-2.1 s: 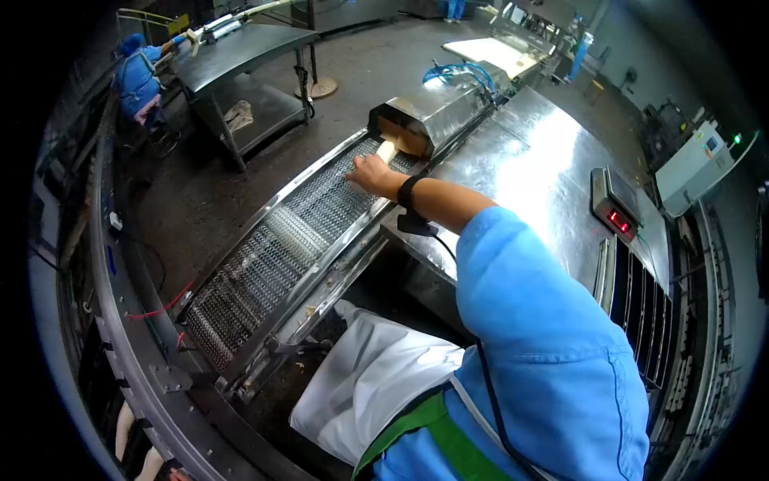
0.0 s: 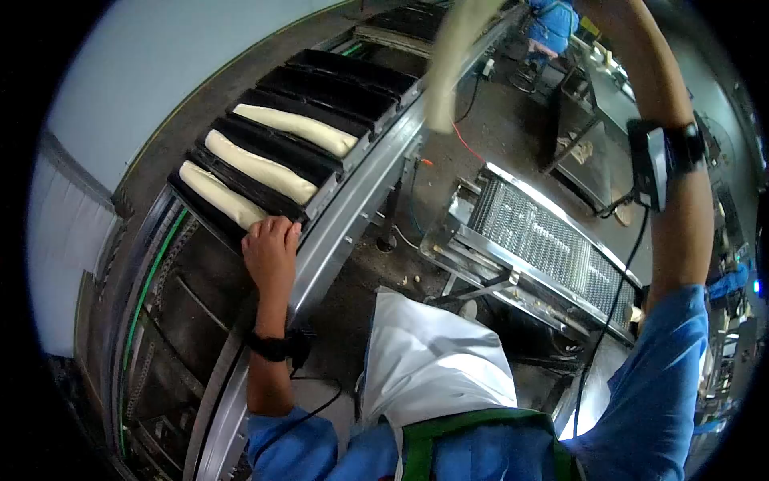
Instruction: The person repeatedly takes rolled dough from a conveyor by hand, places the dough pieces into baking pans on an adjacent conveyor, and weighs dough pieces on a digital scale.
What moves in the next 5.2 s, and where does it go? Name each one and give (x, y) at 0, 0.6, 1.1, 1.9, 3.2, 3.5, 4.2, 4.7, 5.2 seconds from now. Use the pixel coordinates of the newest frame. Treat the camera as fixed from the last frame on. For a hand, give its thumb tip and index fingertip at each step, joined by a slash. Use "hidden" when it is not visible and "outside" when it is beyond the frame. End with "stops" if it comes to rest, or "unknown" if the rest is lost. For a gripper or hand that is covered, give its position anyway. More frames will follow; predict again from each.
rolled dough piece: (454, 54) (450, 137) (450, 137) (450, 137) (450, 137) (450, 137) (450, 137) hidden hidden
rolled dough piece: hidden (627, 298) (620, 293) (606, 273) (701, 350) (689, 370) (668, 400) stops
rolled dough piece: hidden hidden hidden hidden (620, 296) (620, 296) (609, 266) (676, 332) (678, 427)
black multi-slot baking pan: (294, 138) (302, 151) (306, 152) (279, 160) (290, 171) (290, 171) (290, 171) hidden hidden
left hand: (296, 225)/(285, 228) (276, 246)/(265, 243) (278, 259)/(263, 263) (248, 290)/(235, 296) (285, 202)/(265, 197) (403, 204)/(410, 188) (390, 217)/(384, 208) (544, 219)/(541, 209) (552, 226)/(548, 220)
right hand: outside (536, 264)/(539, 238) (614, 296)/(621, 278) (636, 288)/(645, 283) (749, 335)/(750, 334) (696, 381)/(705, 376) (587, 251)/(592, 241) (707, 341)/(705, 342) (677, 409)/(688, 409)

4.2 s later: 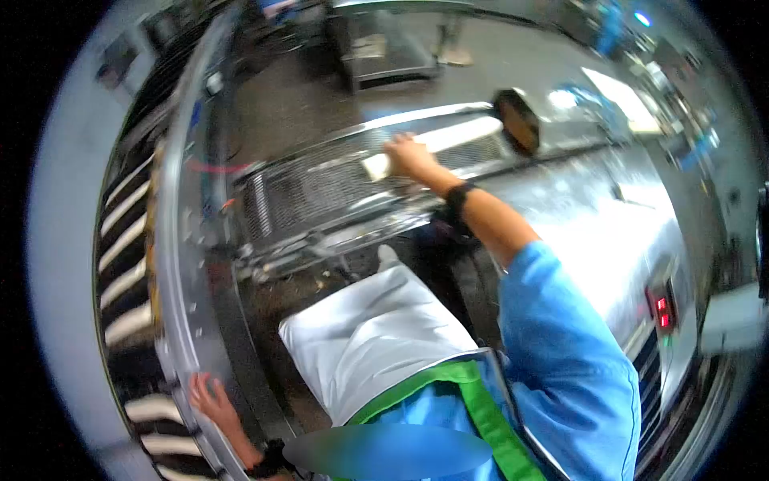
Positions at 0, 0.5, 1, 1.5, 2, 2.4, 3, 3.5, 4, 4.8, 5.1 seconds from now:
rolled dough piece: (439, 141) (553, 136) (660, 214) (649, 220) stops
rolled dough piece: hidden (537, 140) (537, 140) (505, 132) (450, 139) (421, 146) (380, 141) (281, 158) (63, 222) (120, 254) (132, 272)
left hand: (213, 381)/(206, 376) (250, 305)/(242, 292) (292, 250)/(285, 245) (305, 276)/(301, 266) (283, 286)/(278, 275) (325, 235)/(321, 223) (286, 273)/(284, 261) (203, 318)/(196, 312) (149, 320)/(137, 317) (148, 268)/(140, 259) (151, 277)/(146, 275)
right hand: (394, 163)/(389, 148) (637, 125)/(634, 123) (655, 190)/(669, 182) (462, 165)/(447, 137) (499, 128)/(507, 134) (479, 113)/(487, 120) (444, 140)/(453, 112) (377, 72)/(382, 77) unknown

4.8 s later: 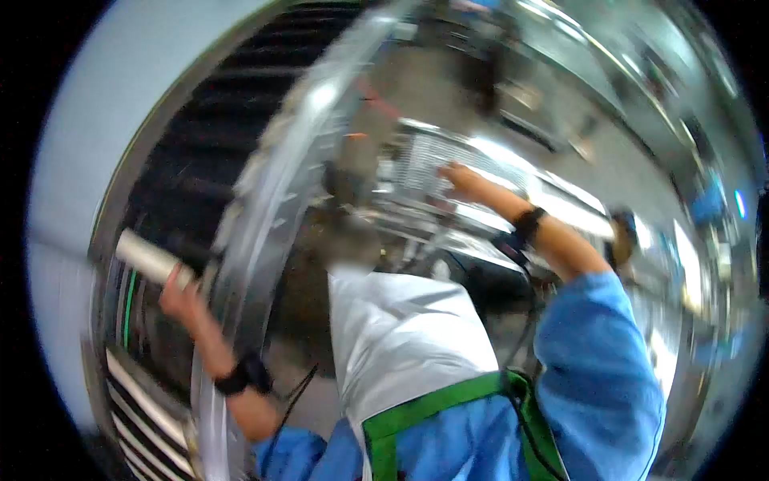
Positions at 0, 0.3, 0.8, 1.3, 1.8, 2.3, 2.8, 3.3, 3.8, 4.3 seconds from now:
rolled dough piece: (150, 259) (164, 285) (173, 222) (151, 237) stops
rolled dough piece: (571, 210) (571, 210) (537, 198) (269, 13) (184, 169) (184, 169) (184, 169) (184, 169) (155, 194) (166, 241)
rolled dough piece: hidden hidden hidden hidden hidden (596, 240) (339, 2) (206, 155) stops
black multi-slot baking pan: (198, 174) (198, 174) (224, 136) (199, 138) (205, 134) (221, 117) (202, 122) (205, 133) (201, 166) (201, 166)
left hand: (188, 282)/(179, 264) (188, 292)/(181, 284) (222, 201)/(208, 191) (216, 200)/(206, 190) (213, 199)/(203, 189) (226, 186)/(215, 176) (220, 197)/(208, 186) (214, 210)/(202, 198) (175, 188)/(171, 186) (218, 220)/(215, 224)
right hand: (445, 196)/(439, 175) (506, 226)/(504, 200) (503, 170)/(506, 141) outside (513, 183)/(506, 155) (561, 210)/(560, 195) outside (496, 172)/(488, 148) (578, 253)/(579, 234) (598, 205)/(600, 195)

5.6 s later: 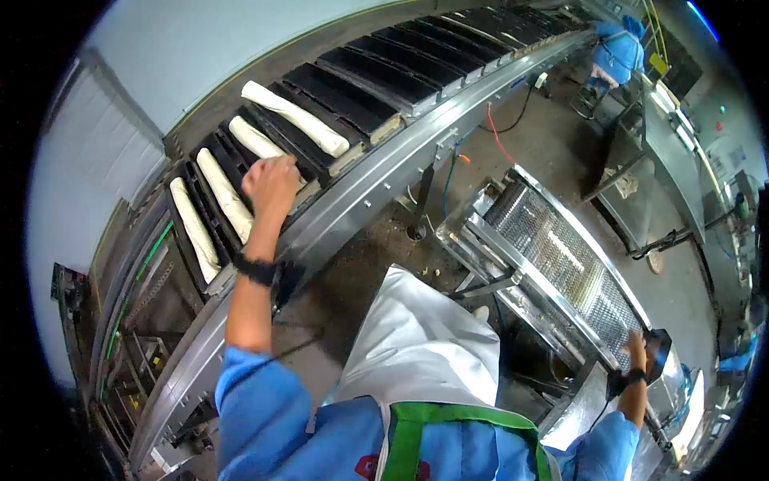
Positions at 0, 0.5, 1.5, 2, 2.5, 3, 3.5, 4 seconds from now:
rolled dough piece: (261, 144) (177, 257) (177, 257) (177, 257) hidden hidden hidden hidden
rolled dough piece: (296, 117) (260, 157) (199, 219) (199, 219) hidden hidden hidden hidden
rolled dough piece: hidden hidden hidden hidden (648, 345) (645, 340) (640, 331) (642, 323)
left hand: (290, 172)/(291, 160) (297, 189)/(296, 189) (265, 231)/(262, 219) (351, 171)/(339, 154) (319, 186)/(304, 165) (476, 198)/(477, 172) (511, 234)/(508, 205) (456, 206)/(456, 183)
right hand: (624, 345)/(633, 332) (639, 327)/(643, 322) (434, 259)/(419, 224) (597, 325)/(613, 308) (620, 342)/(628, 331) (623, 340)/(630, 332) (615, 307)/(618, 303) (603, 301)/(609, 292)

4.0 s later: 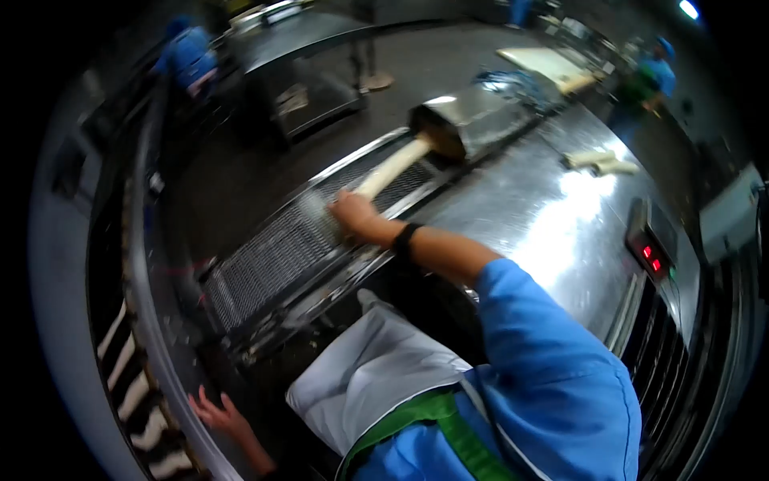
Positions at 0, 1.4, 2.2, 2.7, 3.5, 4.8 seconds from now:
rolled dough piece: (390, 168) (113, 333) (129, 365) (146, 383) (145, 364) (145, 354)
rolled dough piece: hidden hidden (321, 149) (104, 251) (142, 343) (143, 342)
rolled dough piece: hidden hidden hidden hidden (321, 163) (199, 189)
black multi-slot baking pan: hidden (116, 301) (116, 301) (130, 337) (142, 301) (139, 325)
left hand: (218, 394)/(199, 388) (169, 366)/(155, 361) (144, 334)/(140, 337) (154, 334)/(151, 335) (158, 360)/(154, 361) (164, 329)/(160, 329)
right hand: (350, 220)/(342, 209) (192, 249)/(185, 243) (286, 140)/(288, 132) (99, 220)/(99, 216) (278, 207)/(271, 202) (199, 143)/(202, 137)

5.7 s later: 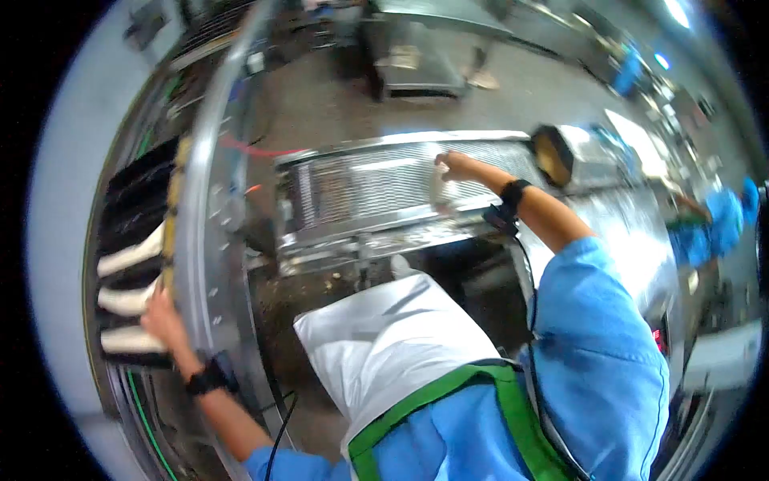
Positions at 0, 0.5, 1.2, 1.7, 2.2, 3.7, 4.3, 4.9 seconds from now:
rolled dough piece: (126, 299) (118, 282) (118, 282) (118, 282) (118, 282) (118, 282) (140, 414) (124, 454)
rolled dough piece: hidden (539, 160) (317, 25) (132, 197) (132, 197) (132, 197) (132, 197) (124, 338)
rolled dough piece: hidden hidden hidden hidden hidden (362, 11) (99, 272) (99, 272)
black multi-slot baking pan: (138, 253) (134, 223) (120, 247) (121, 252) (137, 226) (112, 295) (122, 375) (122, 375)
left hand: (162, 294)/(157, 284) (155, 266)/(148, 264) (161, 272)/(158, 273) (159, 280)/(157, 282) (158, 262)/(150, 257) (160, 351)/(158, 351) (136, 418)/(134, 416) (144, 385)/(133, 363)
right hand: (442, 180)/(433, 164) (522, 171)/(517, 156) outside (277, 130)/(274, 114) (510, 205)/(509, 202) outside (201, 248)/(201, 241) (309, 184)/(304, 186)

